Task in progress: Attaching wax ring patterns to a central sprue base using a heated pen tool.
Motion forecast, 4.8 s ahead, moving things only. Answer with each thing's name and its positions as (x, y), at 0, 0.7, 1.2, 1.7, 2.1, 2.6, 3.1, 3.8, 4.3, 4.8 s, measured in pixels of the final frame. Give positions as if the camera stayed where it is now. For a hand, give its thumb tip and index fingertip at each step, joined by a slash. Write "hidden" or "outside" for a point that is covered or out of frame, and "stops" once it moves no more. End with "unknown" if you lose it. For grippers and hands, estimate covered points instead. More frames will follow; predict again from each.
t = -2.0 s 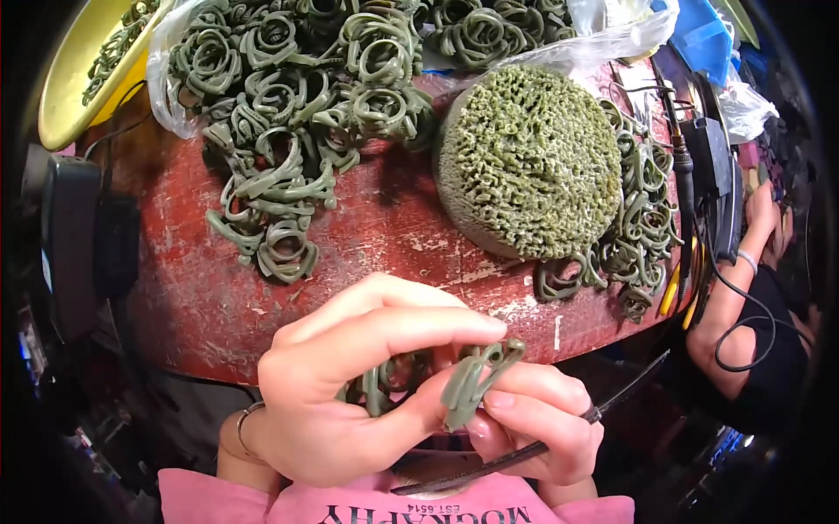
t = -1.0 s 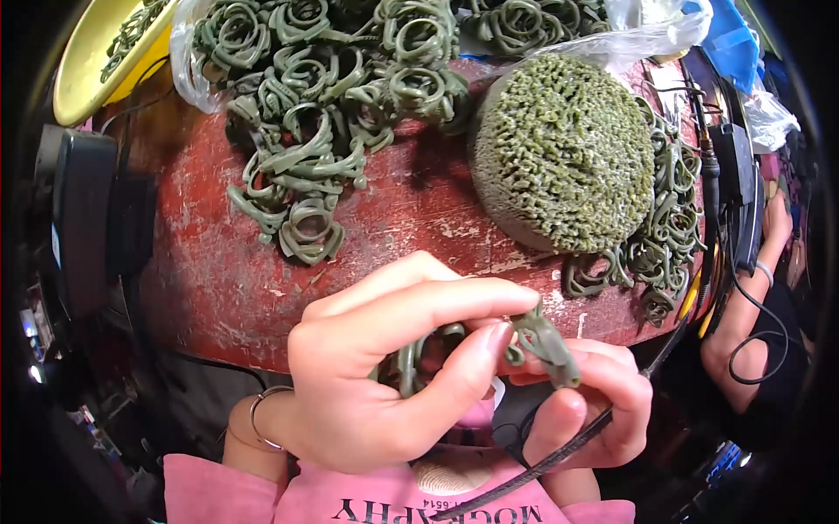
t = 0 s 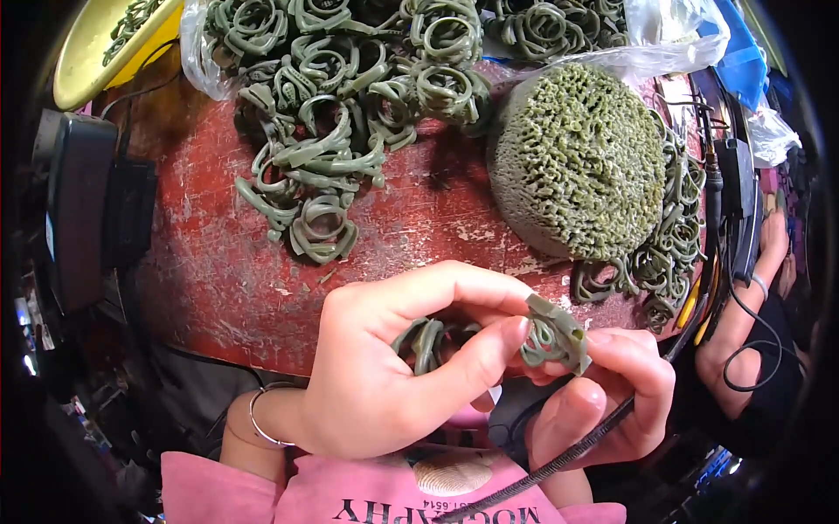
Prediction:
green wax ring pattern: (553, 337) (556, 342) (556, 342) (550, 319) (547, 315) (549, 320) (530, 334) (521, 333) stops
handful of green wax rings: (427, 345) (427, 361) (431, 393) (417, 359) (418, 375) (422, 378) (419, 344) (421, 339) stops
flat dark metal scraping blade: (596, 434) (597, 435) (592, 447) (595, 429) (573, 435) (586, 434) (619, 430) (640, 417) (645, 414) (652, 406)
left hand: (507, 326)/(521, 303) (499, 349)/(530, 301) (483, 352)/(525, 319) (491, 339)/(487, 307) (492, 355)/(490, 319) (494, 348)/(495, 318) (494, 343)/(491, 308) (492, 343)/(494, 313) (486, 343)/(495, 314) (493, 348)/(498, 315)
right hand: (531, 378)/(592, 344) (593, 382)/(604, 341) (577, 393)/(601, 335) (626, 504)/(609, 375) (579, 511)/(578, 389) (615, 505)/(595, 384) (598, 463)/(604, 396) (648, 440)/(596, 393) (655, 424)/(594, 383) (666, 413)/(596, 386)

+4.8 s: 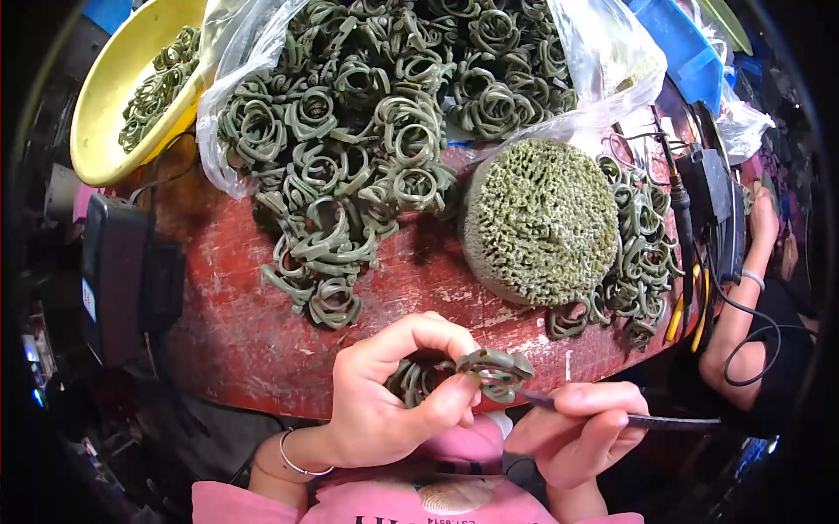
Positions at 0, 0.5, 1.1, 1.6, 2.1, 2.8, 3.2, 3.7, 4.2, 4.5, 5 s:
green wax ring pattern: (496, 372) (493, 374) (491, 371) (488, 359) (486, 393) (466, 380) (479, 394) (478, 406) (469, 367) (494, 341) (462, 332)
handful of green wax rings: (418, 380) (416, 381) (411, 382) (408, 377) (384, 413) (398, 385) (414, 389) (415, 394) (396, 360) (402, 371) (381, 355)
flat dark metal scraping blade: (620, 418) (619, 424) (629, 426) (636, 432) (561, 428) (603, 450) (630, 435) (629, 406) (523, 435) (527, 426) (672, 287)
left hand: (474, 383)/(477, 357) (471, 384)/(474, 358) (469, 381)/(469, 358) (466, 372)/(464, 355) (456, 398)/(449, 371) (477, 370)/(475, 323) (495, 395)/(512, 340) (489, 404)/(518, 357) (471, 367)/(451, 334) (469, 372)/(478, 341) (441, 342)/(445, 329)
right hand: (630, 422)/(571, 407) (629, 424)/(575, 411) (635, 430)/(592, 398) (624, 429)/(590, 381) (501, 414)/(513, 391) (572, 464)/(546, 403) (534, 440)/(518, 406) (568, 420)/(541, 387) (480, 396)/(489, 375) (501, 377)/(508, 358) (673, 226)/(686, 212)

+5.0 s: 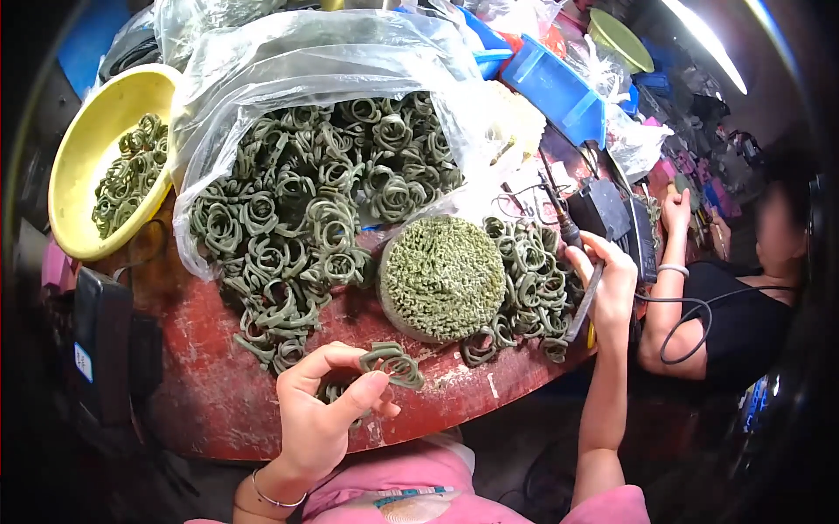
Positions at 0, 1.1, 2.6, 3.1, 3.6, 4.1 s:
green wax ring pattern: (392, 365) (408, 356) (398, 352) stops
flat dark metal scraping blade: (585, 301) (493, 443) (490, 440) (493, 442) (498, 441) (489, 441)
black corded heated pen: (569, 231) (466, 408) (459, 407) (460, 406) (469, 407) (457, 406)
left hand: (377, 375)/(379, 366) (393, 387)/(385, 351) (390, 385)/(377, 345) stops
right hand: (574, 252)/(584, 237) (437, 437)/(481, 411) (433, 441)/(484, 412) (439, 436)/(487, 414) (441, 438)/(487, 412) (434, 434)/(483, 410)

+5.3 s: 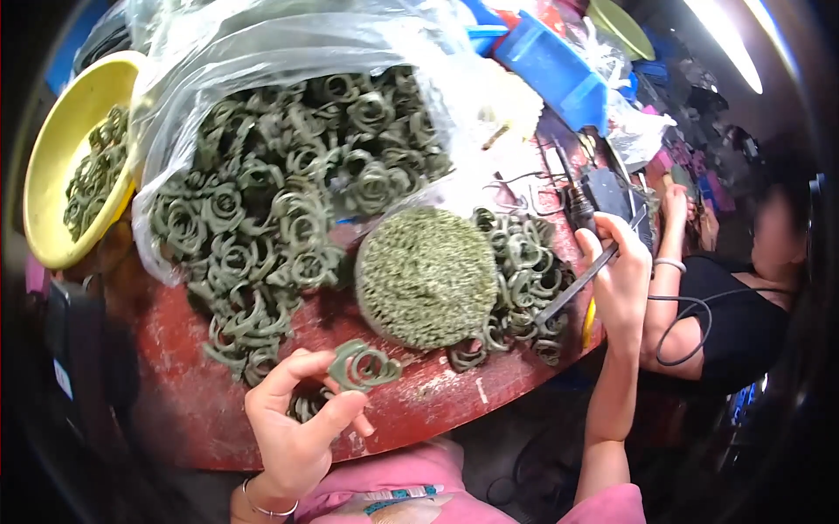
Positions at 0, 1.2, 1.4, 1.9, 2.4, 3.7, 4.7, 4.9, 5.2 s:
green wax ring pattern: (364, 367) (411, 383) (407, 387) (403, 397) (417, 391) (408, 375) (413, 386) (417, 385) (404, 376)
handful of green wax rings: (309, 401) (345, 429) (344, 429) (342, 434) (356, 432) (357, 420) (360, 415) (362, 416) (365, 434)
flat dark metal scraping blade: (590, 272) (534, 447) (539, 435) (544, 423) (496, 408) (512, 420) (517, 414) (525, 411) (518, 430)
black corded heated pen: (578, 207) (569, 225) stops
left hand: (354, 396)/(330, 350) (391, 403)/(400, 384) (386, 412)/(396, 394) (379, 420)/(394, 403) (398, 416)/(393, 356) (411, 403)/(416, 365) (411, 404)/(417, 379) (418, 408)/(419, 377) (400, 407)/(389, 356)
right hand: (586, 233)/(598, 221) (505, 475)/(485, 422) (495, 460)/(479, 403) (473, 439)/(474, 395) (433, 411)/(433, 363) (466, 427)/(444, 389) (450, 420)/(439, 392) (468, 404)/(454, 379) (446, 453)/(444, 406)

